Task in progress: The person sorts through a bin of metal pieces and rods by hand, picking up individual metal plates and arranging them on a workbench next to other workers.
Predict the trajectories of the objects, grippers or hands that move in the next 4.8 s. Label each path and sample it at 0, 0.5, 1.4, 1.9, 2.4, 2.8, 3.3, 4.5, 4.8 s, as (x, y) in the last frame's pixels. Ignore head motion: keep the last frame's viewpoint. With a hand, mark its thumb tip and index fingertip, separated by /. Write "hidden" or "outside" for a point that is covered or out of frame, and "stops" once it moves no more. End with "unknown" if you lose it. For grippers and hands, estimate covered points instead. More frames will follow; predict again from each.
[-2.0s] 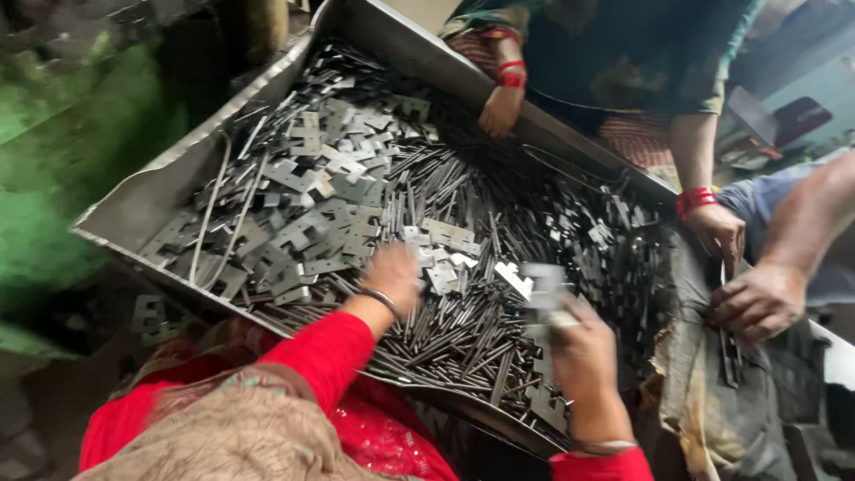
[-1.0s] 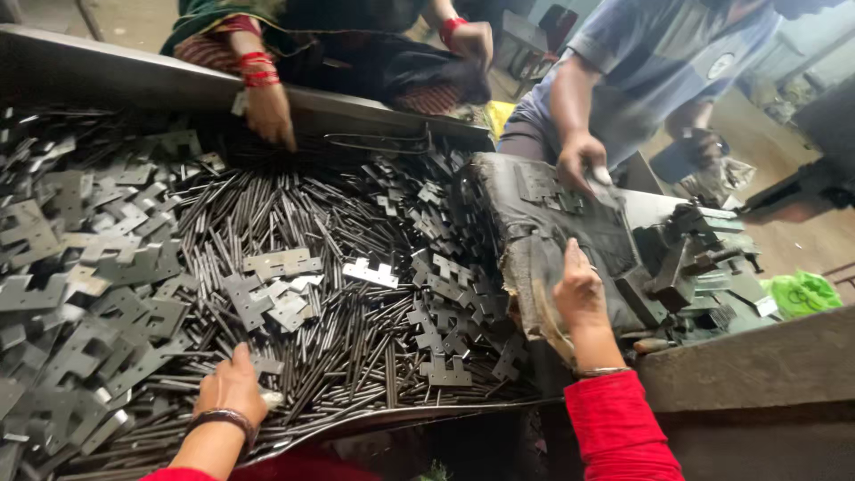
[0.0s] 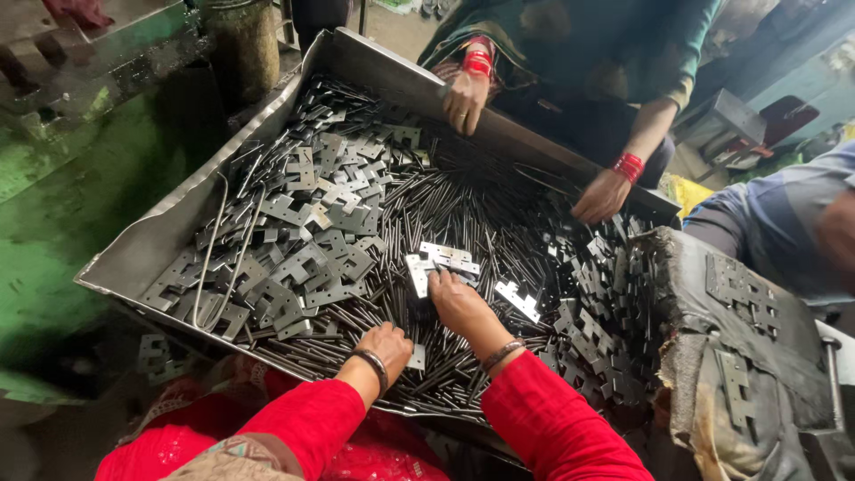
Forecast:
notched steel hinge plate: (414, 355) (418, 321) (465, 353) (689, 374) (761, 392) (761, 392) hidden hidden hidden
notched steel hinge plate: (422, 274) (492, 347) (477, 361) (690, 381) (766, 396) (766, 396) hidden hidden hidden
notched steel hinge plate: hidden hidden hidden hidden hidden (377, 298) (421, 340) (519, 355) (716, 367)
notched steel hinge plate: hidden hidden hidden (497, 346) (497, 346) (485, 338) (565, 382) (522, 362) (719, 372)
left hand: (395, 354)/(398, 350) (411, 330)/(414, 320) (461, 349)/(454, 332) (299, 303)/(296, 301) (320, 309)/(315, 306) (386, 310)/(384, 304) (400, 329)/(410, 328) (451, 315)/(435, 294) (343, 291)/(314, 256)
right hand: (445, 297)/(438, 278) (503, 379)/(498, 347) (491, 372)/(482, 337) (680, 382)/(697, 357) (652, 367)/(655, 338) (516, 365)/(487, 344) (553, 379)/(549, 357) (537, 361)/(526, 338) (715, 387)/(722, 365)

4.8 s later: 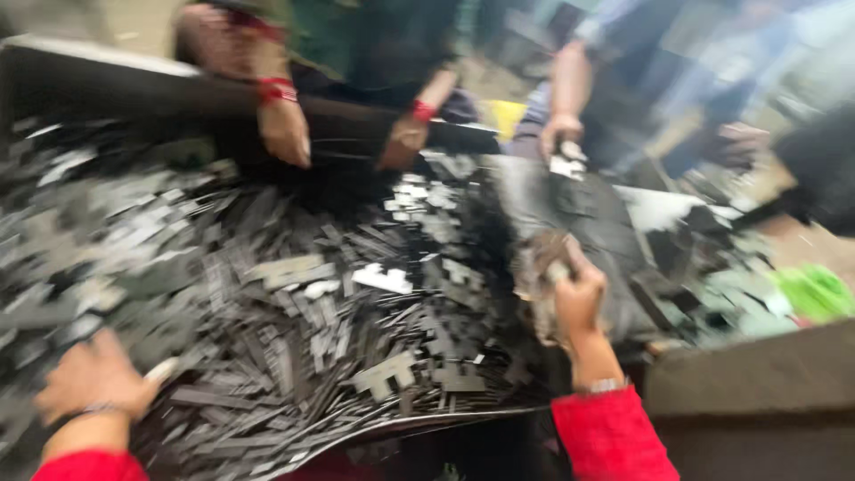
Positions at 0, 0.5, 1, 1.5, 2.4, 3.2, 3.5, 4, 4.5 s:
notched steel hinge plate: (548, 257) (584, 266) (584, 266) (584, 266) (584, 266) (584, 266) hidden hidden hidden
notched steel hinge plate: (550, 261) (589, 265) (589, 265) (589, 265) (589, 265) (589, 265) hidden hidden hidden
notched steel hinge plate: (385, 375) (385, 375) (371, 375) (446, 354) (415, 327) (470, 299) (558, 258) hidden hidden
notched steel hinge plate: hidden (133, 333) (253, 330) (276, 393) (421, 329) (470, 304) (560, 260) hidden hidden
left hand: (169, 368)/(105, 350) (123, 364)/(119, 361) (226, 365)/(219, 333) (277, 406)/(264, 391) (274, 365)/(284, 357) (324, 407)/(329, 371) (156, 414)/(173, 377) outside outside
right hand: (553, 273)/(552, 252) (530, 265)/(524, 242) (394, 375)/(362, 358) (453, 331)/(437, 339) (420, 330)/(411, 303) (486, 308)/(476, 284) (566, 276)/(568, 249) (373, 279)/(357, 245) (82, 405)/(17, 414)

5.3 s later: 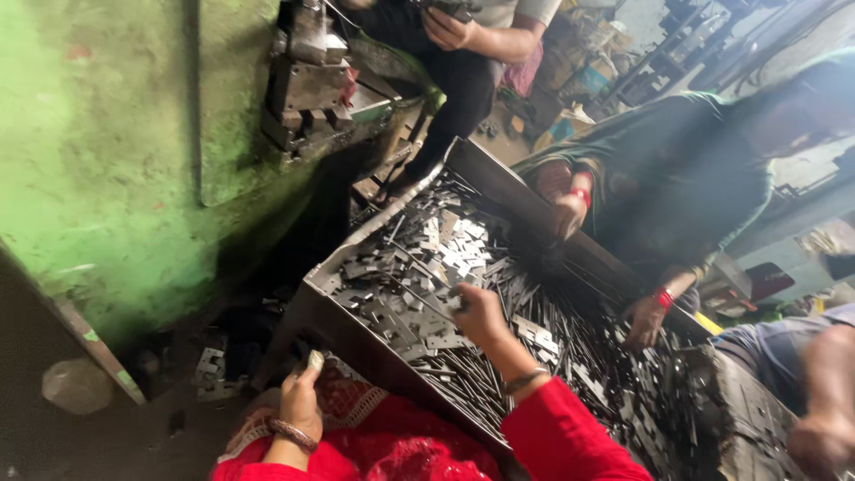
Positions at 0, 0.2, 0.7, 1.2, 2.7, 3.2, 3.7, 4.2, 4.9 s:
U-shaped metal wire tongs: (430, 287) (483, 314) (519, 330) (481, 273) (483, 297) (454, 281) (509, 319) (560, 420) (467, 287)
left hand: (315, 358)/(321, 357) (312, 358)/(318, 359) (314, 367)/(318, 365) (321, 364)/(324, 366) (319, 372)/(322, 370) (314, 394)/(319, 402) (330, 371)/(333, 370) (321, 376)/(321, 381) (326, 393)/(328, 397)
right hand: (444, 312)/(443, 296) (494, 339)/(493, 301) (512, 370)/(509, 349) (477, 309)/(498, 275) (482, 340)/(500, 296) (451, 313)/(462, 274) (527, 356)/(517, 322) (593, 463)/(583, 403) (476, 318)/(472, 282)

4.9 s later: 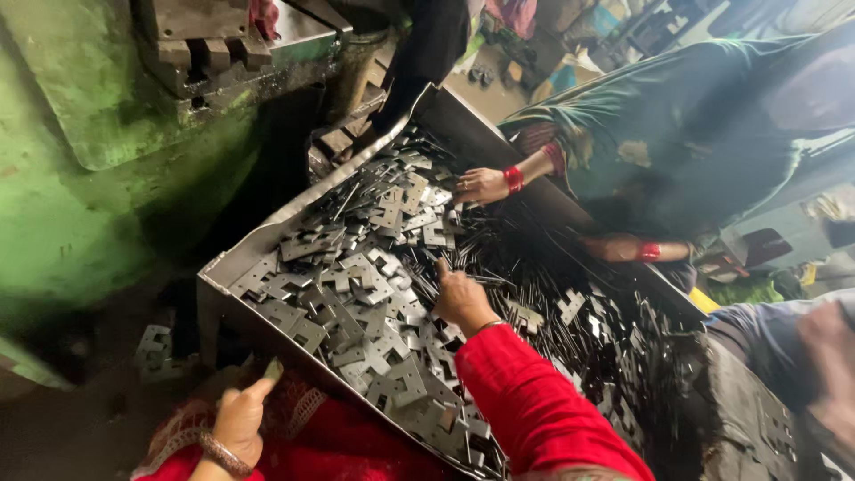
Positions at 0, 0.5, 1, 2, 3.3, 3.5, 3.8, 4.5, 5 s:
U-shaped metal wire tongs: (430, 267) (482, 306) (528, 396) (530, 333) outside outside outside outside outside
left hand: (269, 378)/(273, 382) (256, 364)/(259, 363) (251, 353)/(243, 364) (409, 397)/(418, 367) (412, 403)/(416, 371) stops
right hand: (448, 297)/(445, 255) (498, 333)/(490, 301) (543, 432)/(550, 383) (521, 369)/(544, 335) (612, 467)/(620, 478) (593, 465)/(622, 475) outside (609, 477)/outside outside

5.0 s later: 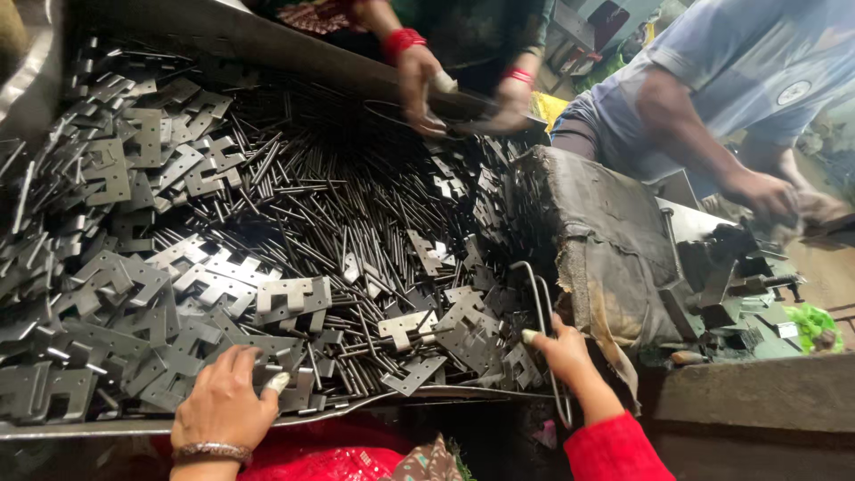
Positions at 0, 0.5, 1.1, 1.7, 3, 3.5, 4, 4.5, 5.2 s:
U-shaped metal wire tongs: (545, 341) (506, 288) (68, 347) (228, 277) (136, 308) (350, 295) (333, 316) (19, 473) hidden
left hand: (267, 386)/(252, 350) (252, 382)/(242, 353) (57, 443)/outside outside outside outside outside outside (296, 370)/(272, 300)
right hand: (521, 345)/(534, 327) (502, 339)/(520, 288) (132, 352)/(88, 326) (290, 281)/(238, 241) (200, 320)/(149, 283) (399, 335)/(369, 280) (320, 349)/(329, 282) (94, 474)/(13, 409) (495, 365)/(498, 326)

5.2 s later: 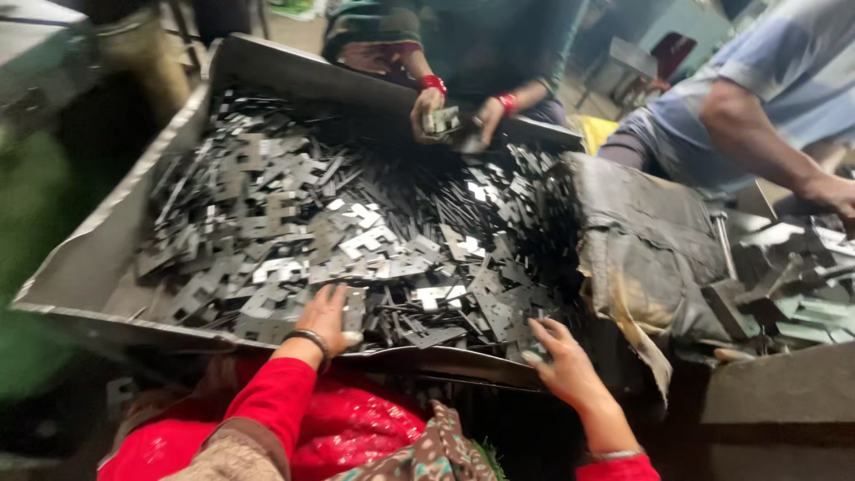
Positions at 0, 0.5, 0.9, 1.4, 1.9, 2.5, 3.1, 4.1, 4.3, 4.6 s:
notched steel hinge plate: hidden hidden (431, 294) (455, 299) (479, 297) (516, 291) (395, 333) (645, 263) stops
notched steel hinge plate: hidden hidden hidden (395, 303) (412, 294) (340, 262) (386, 326) (635, 257) stops
notched steel hinge plate: hidden hidden hidden hidden hidden hidden hidden (354, 304) (346, 309) (288, 279)
notched steel hinge plate: hidden hidden hidden hidden hidden hidden hidden hidden (491, 318) (513, 305)
left hand: (353, 337)/(341, 277) (328, 294)/(330, 287) (327, 276)/(333, 261) (382, 310)/(384, 309) (398, 299)/(399, 297) (356, 271)/(366, 275) (375, 307)/(399, 298) (344, 313)/(345, 297) (323, 307)/(320, 296) (312, 300)/(311, 274)
right hand: (527, 357)/(532, 319) (461, 316)/(443, 289) (470, 306)/(440, 293) (452, 299)/(453, 268) (467, 301)/(472, 287) (516, 289)/(513, 281) (412, 355)/(402, 314) (529, 295)/(537, 278) (492, 322)/(508, 303) (519, 317)/(517, 303)

